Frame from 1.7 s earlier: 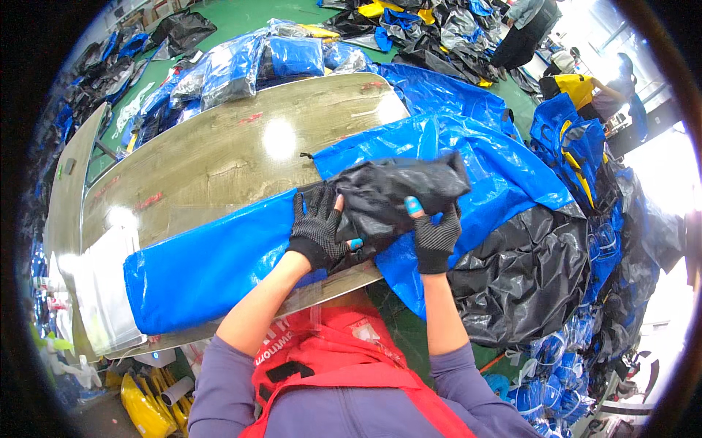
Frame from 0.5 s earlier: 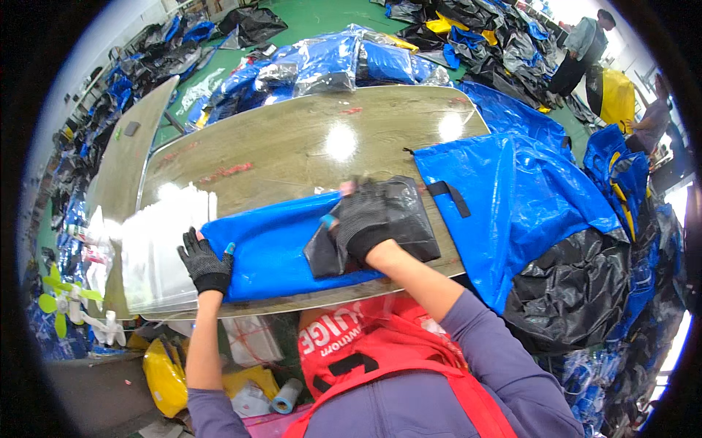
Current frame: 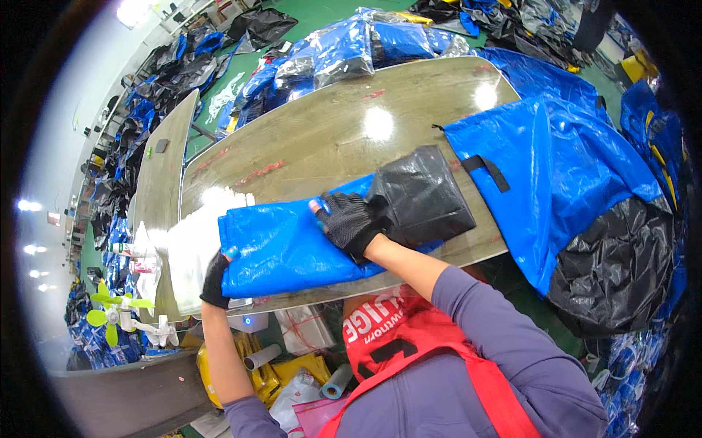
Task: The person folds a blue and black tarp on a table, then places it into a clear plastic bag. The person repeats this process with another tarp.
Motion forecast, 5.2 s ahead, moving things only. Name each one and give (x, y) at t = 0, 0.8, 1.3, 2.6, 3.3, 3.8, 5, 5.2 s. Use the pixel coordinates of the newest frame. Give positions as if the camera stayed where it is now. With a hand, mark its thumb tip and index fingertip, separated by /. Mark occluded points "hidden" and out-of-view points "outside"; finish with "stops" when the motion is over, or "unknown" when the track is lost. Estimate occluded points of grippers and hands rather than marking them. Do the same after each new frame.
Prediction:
blue and black tarp bag: (335, 232) (418, 211) (411, 218) (474, 278) (393, 307) (387, 299) (411, 298) (421, 299)
clear plastic bag: hidden (368, 206) (368, 206) (340, 226) (343, 215) (341, 212) (401, 234) (412, 229)
left hand: (227, 252)/(235, 242) (457, 203)/(452, 170) (367, 216)/(363, 216) (382, 251)/(377, 247) (366, 273)/(357, 255) (333, 283)/(307, 272) (398, 338)/(377, 314) (381, 318)/(371, 304)
right hand: (329, 228)/(323, 207) (395, 285)/(392, 252) (445, 270)/(449, 219) (511, 275)/(506, 252) (402, 235)/(415, 235) (414, 228)/(414, 234) (454, 310)/(450, 288) (456, 296)/(454, 292)

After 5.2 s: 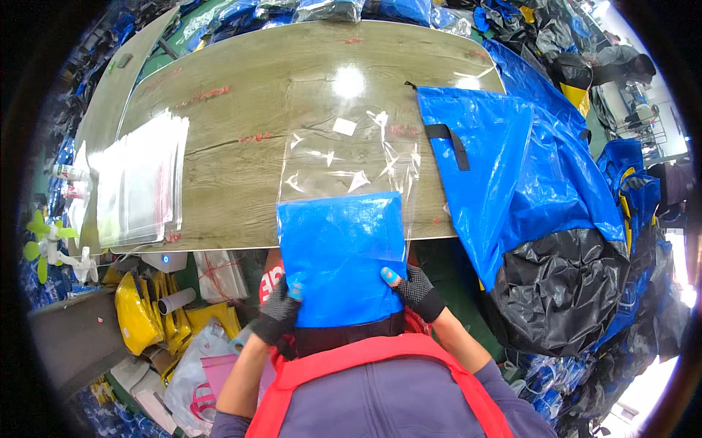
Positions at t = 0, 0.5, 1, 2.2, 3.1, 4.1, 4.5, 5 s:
clear plastic bag: (347, 186) (362, 177) (341, 188) (333, 223) (341, 231) (345, 238) (336, 255) (335, 258)
left hand: (295, 279)/(287, 261) (283, 273)/(278, 268) (280, 268)/(277, 263) (304, 295)/(291, 261) (289, 289)/(290, 258) (303, 326)/(299, 286) (285, 279)/(287, 252) (300, 287)/(293, 256)
right hand: (382, 272)/(380, 266) (384, 283)/(383, 275) (398, 270)/(395, 258) (370, 328)/(368, 282) (378, 287)/(373, 262) (394, 292)/(383, 256) (382, 301)/(375, 263) (389, 283)/(383, 247)

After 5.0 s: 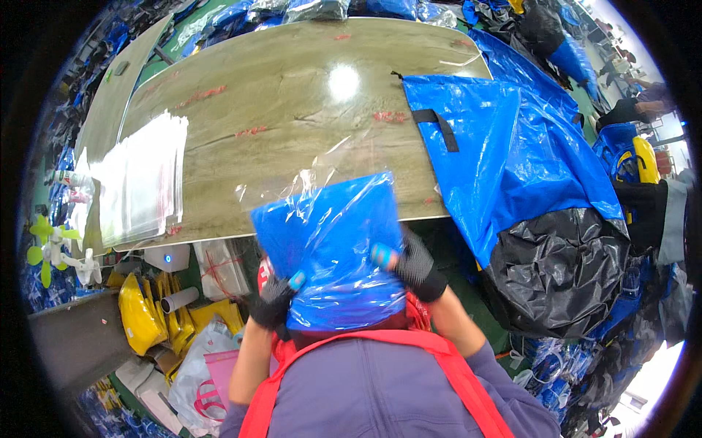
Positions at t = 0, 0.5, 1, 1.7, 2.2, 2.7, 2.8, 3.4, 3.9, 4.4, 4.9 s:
blue and black tarp bag: (335, 254) (366, 252) (335, 224) (331, 238) (331, 250) (326, 226) (342, 209) (324, 238) (326, 228) (331, 228) (320, 226)
clear plastic bag: (329, 239) (365, 264) (335, 222) (331, 238) (329, 232) (323, 202) (339, 179) (322, 221) (324, 210) (327, 210) (318, 208)
left hand: (297, 271)/(291, 244) (298, 247)/(299, 221) (264, 173)/(268, 161) (266, 225)/(263, 217) (262, 174)/(265, 170) (259, 100)/(267, 108) (273, 78)/(285, 77) (282, 205)/(276, 187) (248, 145)/(261, 142) (265, 142)/(271, 132) (262, 142)/(271, 132)
right hand: (382, 259)/(376, 228) (405, 159)/(389, 158) (395, 141)/(394, 138) (374, 186)/(381, 171) (388, 142)/(390, 148) (362, 96)/(362, 96) (353, 94)/(347, 95) (355, 172)/(354, 164) (360, 123)/(366, 105) (278, 133)/(281, 127) (292, 117)/(289, 108)

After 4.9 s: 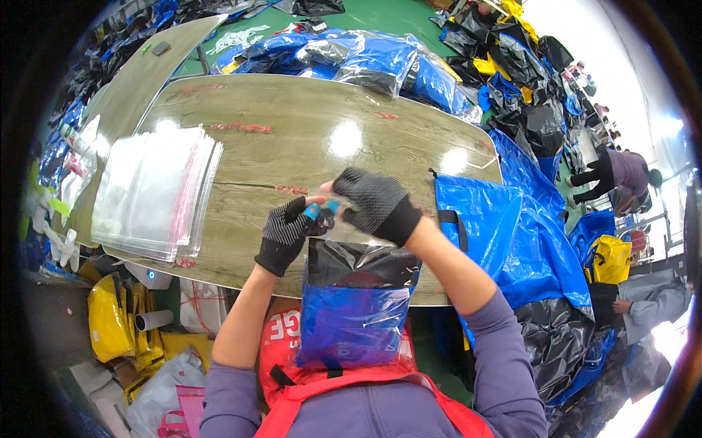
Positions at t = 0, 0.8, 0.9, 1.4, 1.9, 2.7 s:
blue and black tarp bag: (354, 304) (344, 304) (344, 302) (347, 296) (360, 324) hidden
clear plastic bag: (355, 288) (344, 287) (344, 286) (346, 289) (358, 317) hidden
blue and black tarp bag: (524, 268) (524, 268) (524, 268) (524, 268) (524, 268) (476, 273)
left hand: (312, 210)/(320, 201) (272, 200)/(284, 200) (271, 204)/(282, 201) (258, 226)/(270, 222) (315, 285)/(303, 251) (334, 126)/(344, 146)
right hand: (351, 197)/(349, 187) (408, 192)/(394, 193) (415, 187)/(401, 192) (413, 216)/(395, 213) (395, 275)/(404, 245) (304, 367)/(287, 356)

